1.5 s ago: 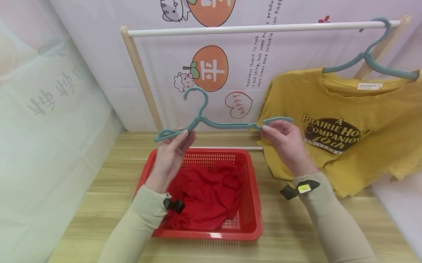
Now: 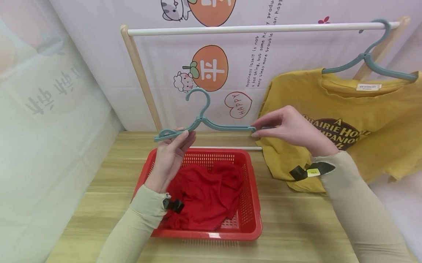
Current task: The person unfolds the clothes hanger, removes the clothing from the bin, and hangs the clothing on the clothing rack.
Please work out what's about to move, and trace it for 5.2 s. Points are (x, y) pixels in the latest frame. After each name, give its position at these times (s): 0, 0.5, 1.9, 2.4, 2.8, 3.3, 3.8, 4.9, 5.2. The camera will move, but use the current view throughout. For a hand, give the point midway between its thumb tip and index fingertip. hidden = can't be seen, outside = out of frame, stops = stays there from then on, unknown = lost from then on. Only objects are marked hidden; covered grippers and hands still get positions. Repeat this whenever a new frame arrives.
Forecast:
teal folding clothes hanger: (201, 118) (201, 118) (210, 119) (219, 112) (224, 107) (223, 106) (230, 97) (232, 95) (233, 101)
left hand: (191, 130) (191, 130) (181, 131) (170, 124) (168, 122) (164, 116) stops
right hand: (257, 132) (258, 133) (268, 133) (277, 129) (281, 129) (281, 128) (287, 123) (288, 122) (284, 118)

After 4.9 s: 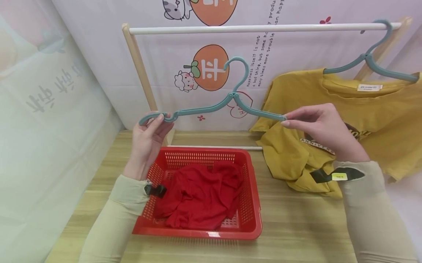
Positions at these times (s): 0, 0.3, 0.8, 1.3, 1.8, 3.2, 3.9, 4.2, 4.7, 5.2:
teal folding clothes hanger: (233, 94) (235, 100) (240, 104) (242, 108) (244, 110) (256, 114) (257, 116) (260, 115) (262, 114) (273, 112)
red T-shirt: (200, 195) (200, 195) (200, 195) (200, 195) (200, 195) (200, 195) (202, 196) (200, 195) (199, 192) (195, 179)
left hand: (167, 114) (167, 116) (173, 118) (176, 120) (179, 121) (206, 165) (205, 172) (205, 165) (190, 156) (177, 136)
right hand: (289, 122) (285, 118) (255, 109) (246, 107) (248, 111) (260, 113) (260, 115) (263, 115) (266, 114) (277, 112)

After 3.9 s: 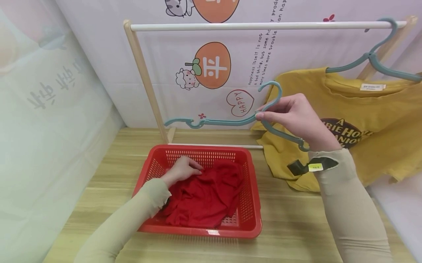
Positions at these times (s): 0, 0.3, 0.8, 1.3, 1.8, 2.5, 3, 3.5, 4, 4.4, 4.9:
teal folding clothes hanger: (258, 115) (262, 114) (264, 113) (275, 111) (282, 113) (278, 115) (267, 115) (256, 116) (241, 120) (234, 120) (233, 118)
red T-shirt: (203, 194) (201, 193) (200, 190) (197, 178) (196, 170) (196, 173) (198, 172) (198, 174) (200, 173) (203, 174) (204, 172)
left hand: (206, 171) (205, 164) (191, 154) (179, 134) (175, 122) (183, 125) (193, 126) (203, 126) (214, 126) (225, 125) (231, 122)
right hand: (262, 114) (265, 114) (268, 113) (279, 111) (287, 113) (282, 115) (271, 115) (259, 117) (244, 120) (237, 120) (238, 119)

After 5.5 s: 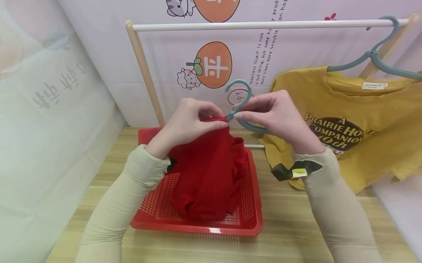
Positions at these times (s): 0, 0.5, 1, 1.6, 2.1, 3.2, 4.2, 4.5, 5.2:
teal folding clothes hanger: (232, 115) (218, 98) (217, 98) (208, 100) (197, 103) (192, 105) (203, 106) (209, 109) (211, 104)
red T-shirt: (205, 170) (201, 162) (202, 162) (202, 162) (205, 159) (206, 158) (208, 161) stops
left hand: (229, 122) (215, 108) (213, 108) (205, 109) (195, 110) (188, 113) (199, 115) (205, 117) (206, 114)
right hand: (242, 113) (260, 133) (245, 128) (248, 136) (272, 129) (289, 117) (257, 112) (245, 110) (239, 117)

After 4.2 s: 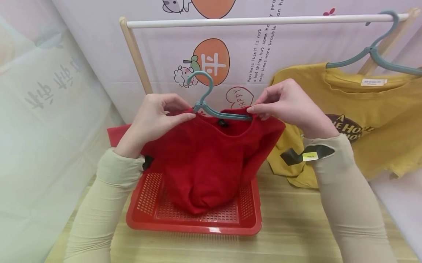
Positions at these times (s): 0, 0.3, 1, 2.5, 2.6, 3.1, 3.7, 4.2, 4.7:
teal folding clothes hanger: (200, 104) (207, 107) (208, 103) (222, 92) (218, 89) (199, 78) (211, 87) (220, 87) (247, 73)
red T-shirt: (206, 161) (208, 162) (209, 161) (210, 158) (209, 156) (204, 147) (210, 152) (215, 152) (229, 143)
left hand: (197, 114) (202, 116) (203, 113) (181, 114) (178, 112) (160, 106) (171, 110) (174, 109) (156, 103)
right hand: (255, 110) (244, 109) (237, 115) (260, 111) (267, 110) (302, 108) (292, 107) (287, 110) (311, 105)

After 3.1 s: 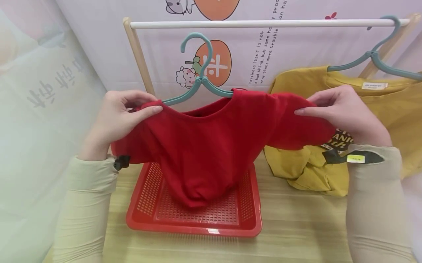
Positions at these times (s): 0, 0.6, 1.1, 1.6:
teal folding clothes hanger: (201, 79) (214, 88) (222, 88) (249, 75)
red T-shirt: (206, 148) (211, 152) (216, 153) (230, 144)
left hand: (163, 106) (173, 110) (176, 109) (158, 103)
right hand: (303, 110) (293, 109) (288, 112) (312, 107)

